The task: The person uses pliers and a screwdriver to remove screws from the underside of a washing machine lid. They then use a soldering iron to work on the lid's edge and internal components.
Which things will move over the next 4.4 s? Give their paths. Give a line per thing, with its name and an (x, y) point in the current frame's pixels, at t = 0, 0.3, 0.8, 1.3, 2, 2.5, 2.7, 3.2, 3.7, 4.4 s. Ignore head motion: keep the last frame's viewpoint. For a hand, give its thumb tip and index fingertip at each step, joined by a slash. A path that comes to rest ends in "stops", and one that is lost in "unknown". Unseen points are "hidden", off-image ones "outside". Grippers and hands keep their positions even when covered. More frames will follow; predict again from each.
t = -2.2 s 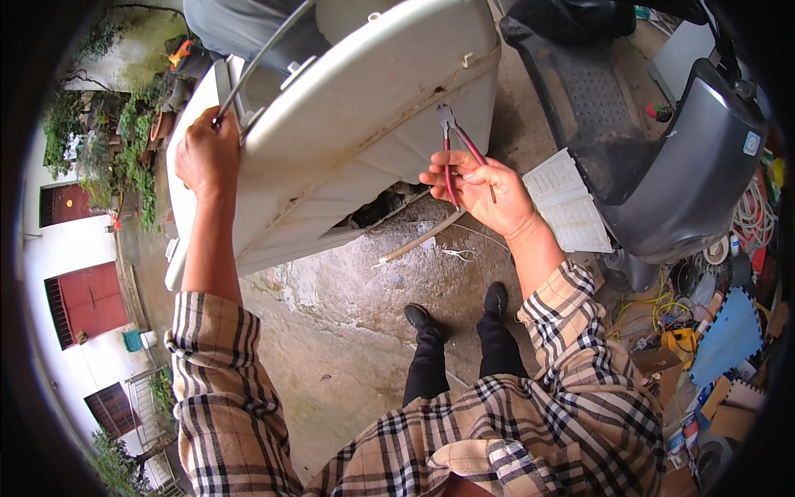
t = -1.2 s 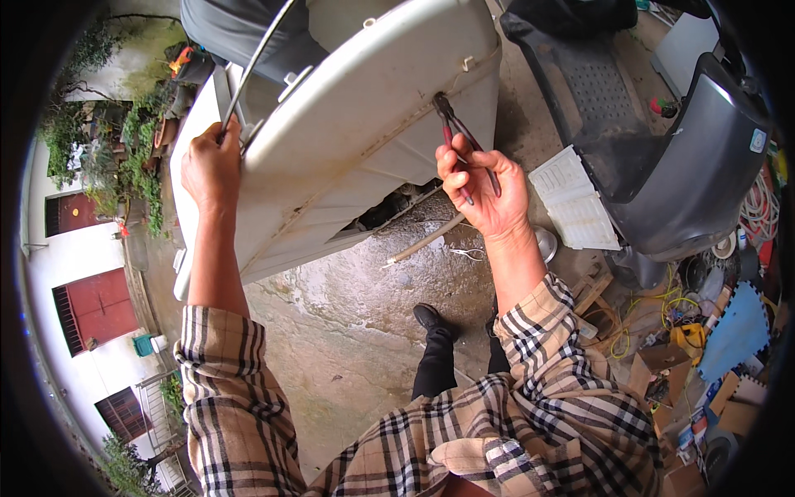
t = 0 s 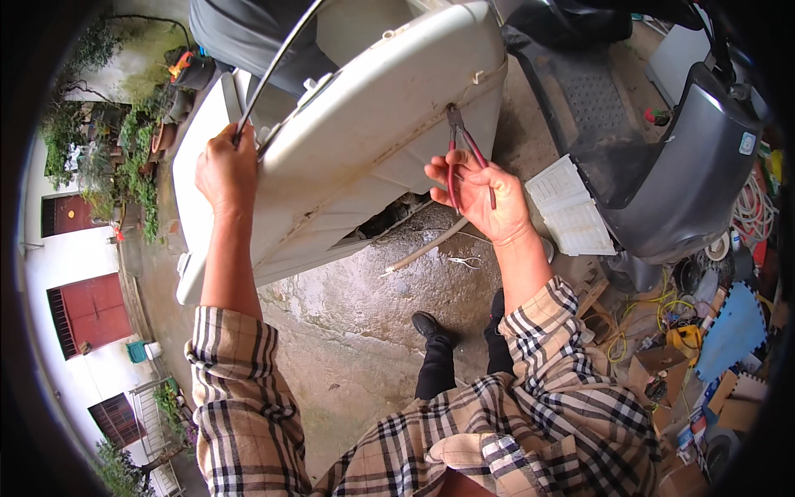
red-handled pliers: (462, 149) (461, 148) (455, 147) (505, 200) (539, 351) (524, 367) (531, 370) (535, 381) (558, 391) (613, 442)
long screwdriver with yellow and black handle: (253, 99) (253, 100) (256, 102) (221, 107) (369, 301) (464, 323) (488, 314) (487, 301) stops
left hand: (248, 123)/(240, 127) (247, 124)/(241, 127) (242, 129)/(239, 136) (225, 122)/(214, 129) (356, 289)/(346, 295) (472, 318)/(468, 328) (492, 310)/(494, 318) (480, 312)/(475, 313) (520, 390)/(523, 374) (569, 410)/(565, 407)
right hand: (474, 173)/(456, 162) (472, 173)/(453, 156) (468, 177)/(442, 158) (502, 219)/(492, 215) (535, 354)/(534, 358) (518, 374)/(518, 376) (524, 376)/(524, 378) (528, 388)/(527, 389) (553, 395)/(550, 398) (611, 439)/(607, 441)

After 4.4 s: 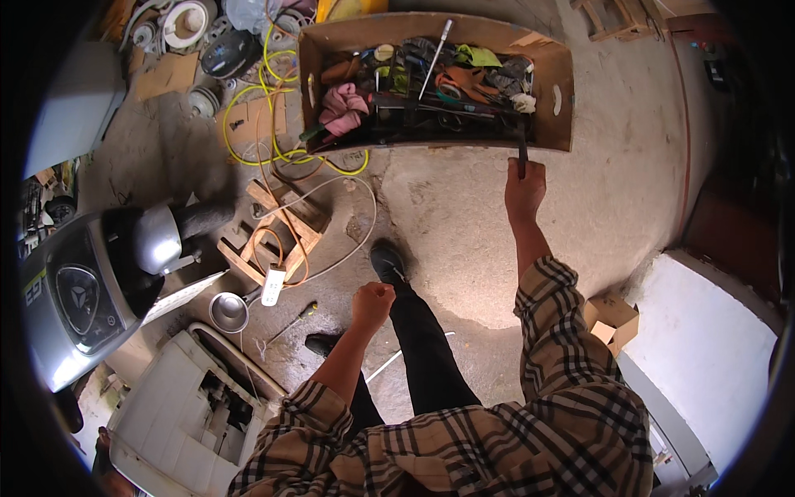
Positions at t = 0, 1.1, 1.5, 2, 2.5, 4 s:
red-handled pliers: (522, 152) (516, 116) (520, 109) (517, 110) (525, 104) (520, 110)
left hand: (391, 289)/(389, 290) (361, 137)/(352, 144) (367, 143)/(359, 152) (323, 133)/(322, 129) (264, 260)/(274, 265) (331, 140)/(329, 129)
right hand: (510, 162)/(516, 166) (511, 118)/(519, 122) stops

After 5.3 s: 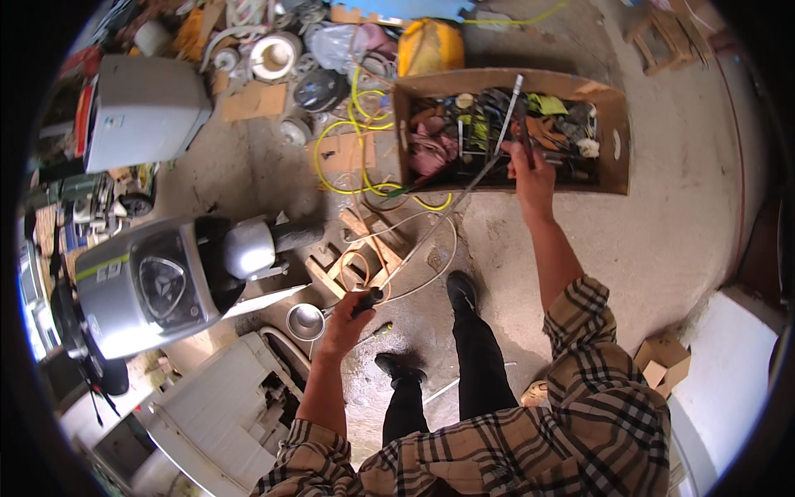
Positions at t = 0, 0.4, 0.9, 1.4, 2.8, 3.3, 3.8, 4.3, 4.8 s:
red-handled pliers: (524, 140) (254, 234) (183, 403) (194, 423) (195, 423) (180, 422) (177, 426) stops
long screwdriver with red and black handle: (420, 242) (318, 359) (255, 441) (229, 434) (226, 436) stops
left hand: (373, 313)/(369, 297) (352, 391)/(341, 380) (281, 449)/(292, 447) (241, 438)/(248, 437) (234, 442)/(243, 443) (233, 448)/(239, 451) unknown
right hand: (516, 148)/(511, 149) (262, 257)/(263, 251) (190, 408)/(194, 409) (198, 428)/(200, 426) (197, 426)/(200, 427) (182, 422)/(190, 424) (175, 425)/(184, 428) stops

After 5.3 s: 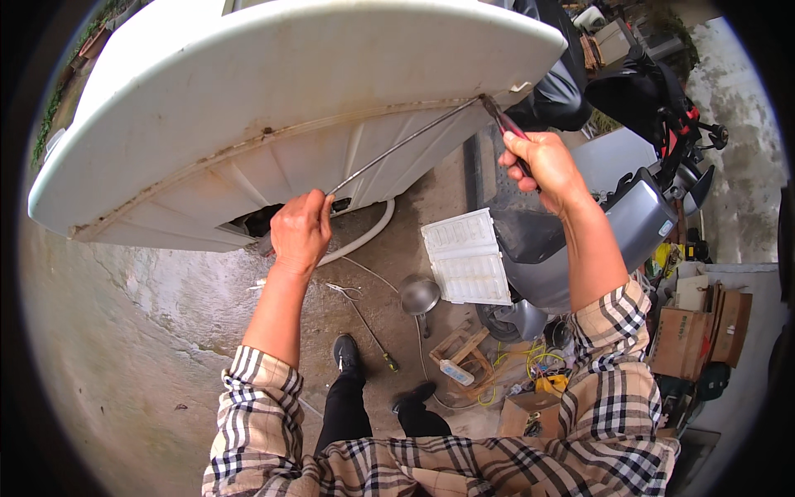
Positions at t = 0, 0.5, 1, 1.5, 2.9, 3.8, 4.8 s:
red-handled pliers: (506, 125) (505, 146) (505, 147) (508, 129) (509, 146) stops
long screwdriver with red and black handle: (343, 184) (345, 194) (349, 203) (347, 200) (338, 192) (338, 181) (341, 198)
left hand: (329, 198)/(317, 209) (334, 206)/(320, 216) (338, 218)/(323, 232) (334, 213)/(319, 224) (321, 208)/(301, 221) (309, 205)/(301, 207) (333, 212)/(313, 221)

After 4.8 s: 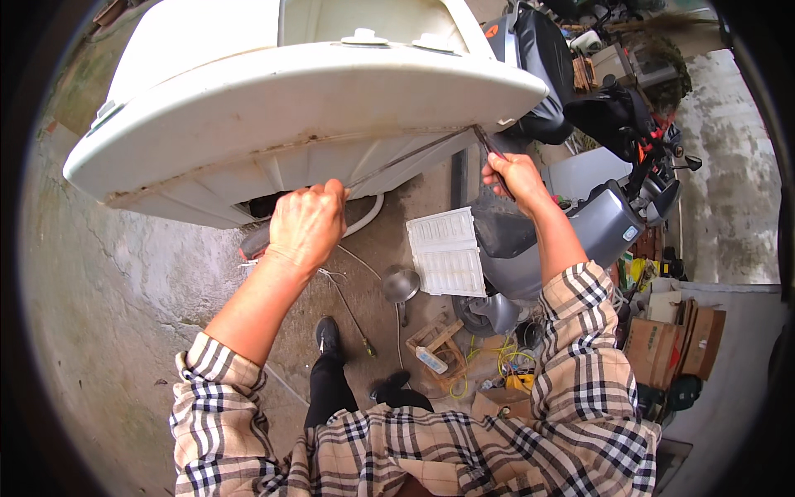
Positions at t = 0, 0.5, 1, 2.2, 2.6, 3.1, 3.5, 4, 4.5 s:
long screwdriver with red and black handle: (353, 185) (364, 192) (371, 197) (354, 164) (355, 173) (352, 166) (351, 184) (355, 182) (336, 209)
left hand: (345, 195)/(327, 201) (356, 202)/(339, 211) (359, 207)/(342, 216) (346, 171)/(328, 178) (347, 181)/(328, 188) (343, 177)/(327, 184) (343, 189)/(325, 197) (349, 190)/(329, 197) (365, 199)/(359, 202)

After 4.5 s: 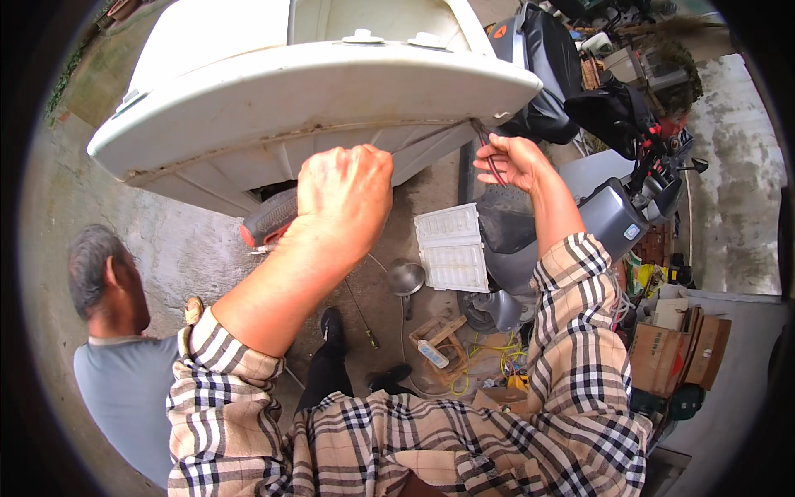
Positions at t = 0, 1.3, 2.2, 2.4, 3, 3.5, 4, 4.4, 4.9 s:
red-handled pliers: (488, 149) (482, 154) (482, 146) (481, 148) (483, 152) (482, 148) (473, 132) (484, 150) (489, 151)
long screwdriver with red and black handle: (335, 186) (359, 156) (361, 157) (367, 148) (350, 80) (354, 124) (383, 68) (371, 76) (392, 67)
left hand: (363, 178)/(358, 181) (347, 166)/(330, 176) (353, 163)/(334, 173) (353, 160)/(338, 167) (325, 71)/(326, 77) (340, 126)/(331, 130) (370, 58)/(363, 66) (345, 69)/(343, 77) (366, 60)/(365, 66)
right hand: (491, 134)/(481, 150) (495, 136)/(479, 148) (488, 134)/(479, 147) (487, 134)/(477, 147) (481, 135)/(479, 154) (488, 137)/(481, 152) (473, 138)/(483, 147) (489, 134)/(484, 151) (484, 134)/(484, 153)

